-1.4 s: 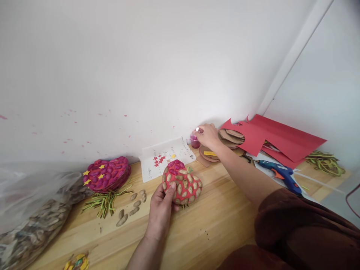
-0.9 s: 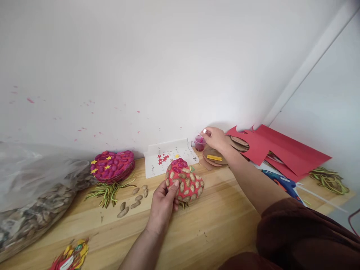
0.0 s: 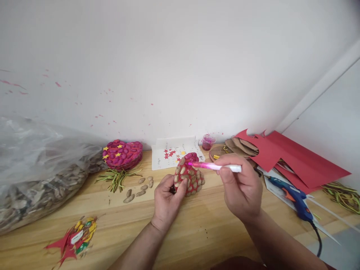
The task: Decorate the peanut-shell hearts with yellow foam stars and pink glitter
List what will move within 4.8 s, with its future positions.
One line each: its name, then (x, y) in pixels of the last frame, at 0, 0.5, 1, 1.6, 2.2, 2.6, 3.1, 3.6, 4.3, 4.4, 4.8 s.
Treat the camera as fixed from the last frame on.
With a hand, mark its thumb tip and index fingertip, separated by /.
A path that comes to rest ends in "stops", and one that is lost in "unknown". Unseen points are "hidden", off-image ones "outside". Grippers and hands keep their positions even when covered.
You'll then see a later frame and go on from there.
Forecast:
partly painted red peanut-shell heart: (189, 174) (191, 175) (191, 174) (191, 174) (191, 174) (191, 174) (191, 174) (192, 174) (191, 174) (192, 174) (196, 178)
white paintbrush with pink tip: (214, 167) (222, 171) (222, 171) (216, 176) (215, 176) (216, 176) (219, 171) (218, 174) (217, 174) (221, 170) (218, 175)
left hand: (185, 181)/(183, 191) (188, 183)/(189, 191) (188, 184)/(189, 189) (188, 184)/(189, 190) (188, 184)/(188, 190) (189, 184)/(189, 189) (188, 184)/(189, 189) (188, 184)/(189, 189) (188, 184)/(189, 189) (188, 183)/(190, 189) (191, 185)/(192, 192)
right hand: (224, 166)/(217, 162) (228, 173)/(223, 168) (228, 174)/(224, 169) (219, 179)/(216, 173) (218, 180)/(216, 174) (217, 181)/(216, 175) (220, 176)/(219, 170) (220, 177)/(218, 171) (220, 177)/(218, 172) (222, 175)/(219, 170) (221, 179)/(219, 175)

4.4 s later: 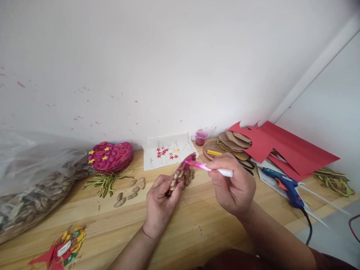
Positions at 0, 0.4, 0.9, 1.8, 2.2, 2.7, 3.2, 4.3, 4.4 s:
partly painted red peanut-shell heart: (183, 173) (187, 177) (188, 178) (187, 180) (188, 179) (187, 179) stops
white paintbrush with pink tip: (209, 168) (206, 173) (202, 174) (199, 172) (200, 167) (198, 168) (200, 166) (195, 170) (195, 171)
right hand: (211, 173)/(207, 168) (210, 178)/(205, 174) (207, 178)/(202, 175) (201, 176)/(197, 174) (204, 169)/(200, 167) (202, 171)/(197, 168) (201, 170)/(196, 167) (200, 174)/(194, 172) (199, 174)/(193, 172)

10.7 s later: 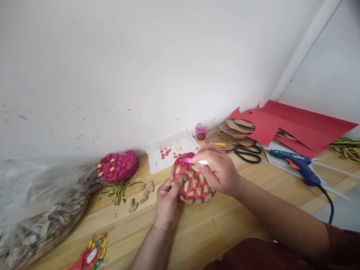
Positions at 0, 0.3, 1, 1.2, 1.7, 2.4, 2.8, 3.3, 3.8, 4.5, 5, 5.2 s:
partly painted red peanut-shell heart: (192, 179) (193, 178) (191, 179) (191, 178) (186, 175) (183, 173) (180, 171) (180, 170) (180, 170) (182, 172) stops
white paintbrush with pink tip: (196, 161) (197, 159) (194, 166) (194, 165) (190, 170) (194, 176) (192, 182) (194, 184) (195, 180) (206, 120) (200, 122) (202, 123)
left hand: (185, 178)/(184, 183) (185, 178)/(185, 180) (184, 179)/(185, 183) (184, 179)/(185, 182) (184, 179)/(179, 194) (181, 180)/(178, 196) (180, 179)/(178, 194) (179, 178)/(180, 189) (179, 179)/(180, 191) (177, 175)/(175, 187) (178, 175)/(177, 186) (178, 175)/(178, 185)
right hand: (198, 163)/(193, 162) (198, 162)/(193, 161) (195, 168)/(190, 168) (196, 168)/(190, 168) (196, 174)/(189, 173) (198, 182)/(192, 183) (197, 186)/(190, 187) (199, 187)/(194, 188) (200, 181)/(194, 181) (206, 116)/(205, 120) (199, 122)/(202, 125) (200, 121)/(202, 124)

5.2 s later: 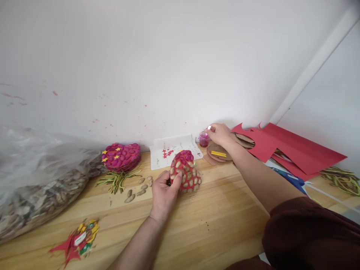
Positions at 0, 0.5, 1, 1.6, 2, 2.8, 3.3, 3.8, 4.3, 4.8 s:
partly painted red peanut-shell heart: (185, 172) (186, 173) (189, 174) (189, 174) (189, 174) (188, 172) (189, 173) (188, 177) (190, 180) (190, 181)
white paintbrush with pink tip: (207, 130) (213, 135) (208, 164) (205, 167) (206, 165) (206, 167) (204, 172) (201, 176) (203, 171) (203, 172)
left hand: (180, 173)/(178, 183) (181, 175)/(178, 187) (185, 178)/(183, 191) (185, 178)/(182, 190) (186, 178)/(183, 191) (186, 178)/(184, 190) (186, 179)/(181, 194) stops
right hand: (205, 129)/(206, 132) (220, 128)/(214, 130) (214, 163)/(209, 160) (210, 168)/(206, 165) (210, 168)/(206, 165) (212, 170)/(207, 166) (208, 178)/(204, 175) (206, 180)/(200, 177) (207, 175)/(202, 172) (206, 175)/(202, 172)

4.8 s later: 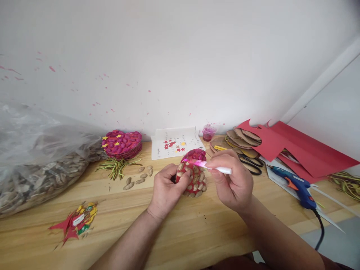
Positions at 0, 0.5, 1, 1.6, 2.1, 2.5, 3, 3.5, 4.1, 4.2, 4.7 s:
partly painted red peanut-shell heart: (192, 173) (195, 176) (197, 178) (198, 179) (199, 180) (198, 181) (198, 180) (198, 179) (198, 179) (198, 179) (197, 177)
left hand: (188, 172)/(180, 185) (190, 171)/(184, 182) (189, 170)/(185, 181) (190, 170)/(185, 180) (190, 171)/(186, 179) (191, 171)/(187, 178) (190, 169)/(185, 178) (190, 170)/(185, 178) stops
right hand: (211, 169)/(207, 166) (210, 169)/(204, 166) (210, 167)/(205, 164) (210, 166)/(205, 164) (211, 164)/(206, 161) (211, 162)/(206, 160) (209, 165)/(203, 163) (209, 163)/(204, 161) (210, 162)/(205, 160) (211, 161)/(205, 159) (209, 165)/(203, 162)

